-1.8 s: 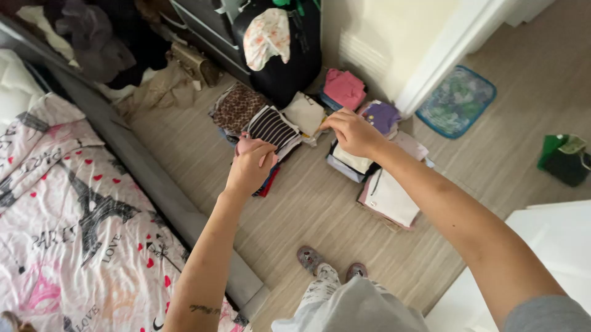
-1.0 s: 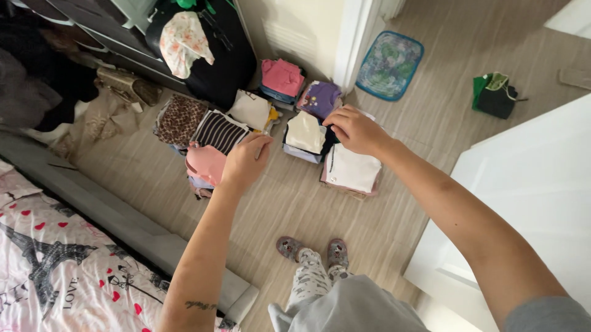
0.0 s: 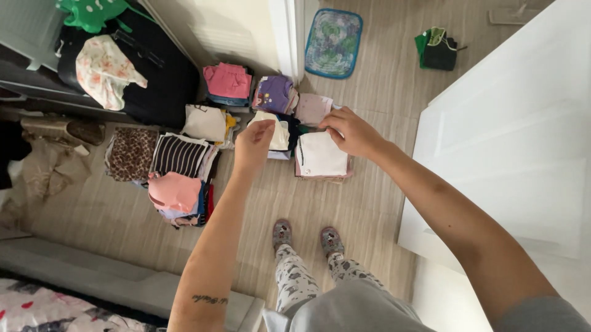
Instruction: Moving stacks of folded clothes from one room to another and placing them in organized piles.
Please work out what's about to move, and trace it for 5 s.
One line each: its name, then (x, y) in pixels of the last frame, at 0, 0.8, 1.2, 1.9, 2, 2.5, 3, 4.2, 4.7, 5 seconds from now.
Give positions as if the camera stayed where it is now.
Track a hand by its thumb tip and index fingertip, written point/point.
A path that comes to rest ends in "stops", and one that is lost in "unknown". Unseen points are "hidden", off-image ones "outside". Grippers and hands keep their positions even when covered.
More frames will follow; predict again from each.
left hand: (271, 127)/(273, 123) (276, 105)/(280, 102) (297, 106)/(302, 105) (309, 115)/(309, 117) (306, 115)/(307, 116) (306, 123)/(307, 125) (304, 130)/(305, 130) (304, 146)/(292, 158) (301, 146)/(304, 156) (301, 144)/(307, 152)
right hand: (330, 132)/(323, 129) (329, 127)/(328, 117) (342, 127)/(341, 118) (349, 139)/(355, 126) (347, 138)/(358, 124) (343, 141)/(358, 131) (340, 146)/(352, 139) (338, 154)/(359, 158) (339, 153)/(352, 162) (340, 151)/(353, 161)

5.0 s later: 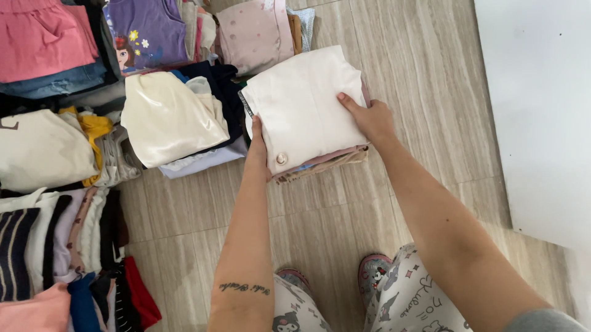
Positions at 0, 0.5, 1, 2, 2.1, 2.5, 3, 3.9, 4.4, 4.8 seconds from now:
stack of folded clothes with white buttoned garment on top: (304, 112) (309, 112) (310, 109) (310, 100) (311, 99) (312, 107) (306, 107) (300, 102) stops
left hand: (254, 117)/(277, 127) (259, 117)/(281, 129) (280, 124)/(288, 129) (273, 117)/(284, 119) (273, 117)/(284, 119) (283, 128)/(288, 136) (268, 152)/(275, 154) (248, 126)/(272, 131) (259, 124)/(269, 136) (261, 126)/(269, 133)
right hand: (340, 97)/(368, 109) (349, 100)/(372, 122) (357, 93)/(369, 110) (378, 128)/(375, 131) (376, 126)/(375, 130) (372, 104)/(375, 118) (369, 105)/(362, 123) (366, 76)/(363, 103) (376, 98)/(363, 113) (368, 100)/(353, 111)

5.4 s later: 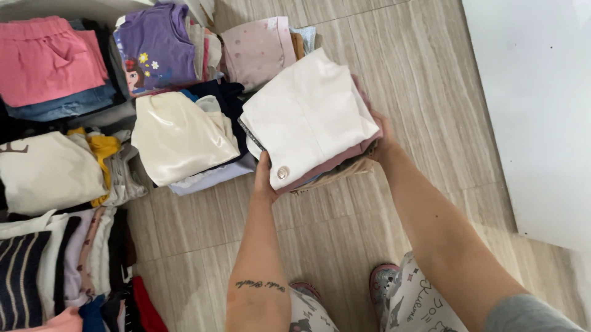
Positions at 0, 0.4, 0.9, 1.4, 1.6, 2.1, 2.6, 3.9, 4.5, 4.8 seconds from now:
stack of folded clothes with white buttoned garment on top: (309, 120) (312, 115) (326, 97) (342, 92) (355, 72) outside hidden hidden hidden hidden
left hand: (265, 150)/(280, 150) (269, 149)/(284, 146) (269, 142)/(284, 136) (247, 162)/(263, 139) (188, 120)/(238, 117) unknown
right hand: (369, 108)/(347, 112) (364, 114)/(360, 103) (415, 52)/(391, 30) outside outside unknown

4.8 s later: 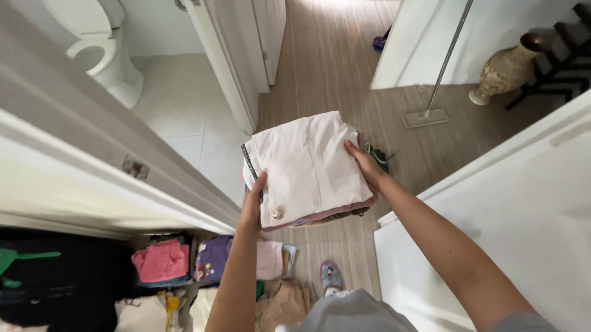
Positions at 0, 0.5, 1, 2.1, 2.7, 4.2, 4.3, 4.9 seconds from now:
stack of folded clothes with white buttoned garment on top: (308, 170) (328, 143) (329, 120) (324, 53) (351, 16) outside outside outside
left hand: (263, 174)/(268, 171) (287, 144)/(289, 147) (289, 118)/(292, 124) (290, 44)/(295, 59) (320, 7)/(322, 23) outside outside outside
right hand: (347, 141)/(354, 135) (365, 115)/(359, 116) (365, 94)/(374, 97) (357, 29)/(373, 42) outside/(397, 5) outside outside outside

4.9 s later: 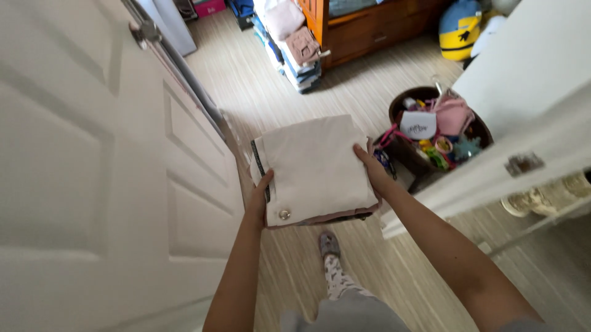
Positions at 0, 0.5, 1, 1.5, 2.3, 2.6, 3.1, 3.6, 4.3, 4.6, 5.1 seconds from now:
stack of folded clothes with white buttoned garment on top: (315, 171) (313, 116) (313, 93) (295, 60) (278, 41) (276, 24) outside outside outside outside outside
left hand: (271, 172)/(276, 170) (272, 116)/(276, 123) (275, 90)/(283, 100) (259, 48)/(263, 59) (245, 30)/(252, 44) (245, 14)/(252, 27) outside/(254, 1) outside outside outside outside
right hand: (356, 145)/(369, 139) (348, 86)/(357, 94) (347, 66)/(363, 72) (328, 36)/(334, 54) (307, 18)/(326, 32) outside/(322, 14) outside outside outside outside outside

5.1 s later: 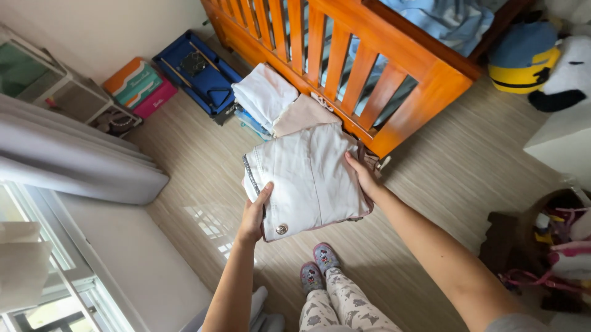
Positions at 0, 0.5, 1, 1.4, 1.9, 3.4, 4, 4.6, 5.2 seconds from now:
stack of folded clothes with white buttoned garment on top: (308, 182) (294, 186) (286, 187) (286, 190) (291, 193) (282, 178) (278, 176) (275, 174) (275, 171)
left hand: (269, 185)/(273, 180) (261, 192)/(263, 191) (259, 192)/(262, 194) (264, 195)/(263, 194) (274, 198)/(271, 196) (273, 171)/(267, 157) (270, 184)/(250, 190) (280, 189)/(265, 183) (281, 183)/(265, 175)
right hand: (348, 154)/(339, 154) (326, 158)/(322, 160) (311, 165)/(311, 160) (308, 172)/(314, 160) (309, 177)/(309, 173) (299, 186)/(299, 184) (296, 179)/(306, 167) (285, 188)/(282, 170) (284, 181)/(282, 162)

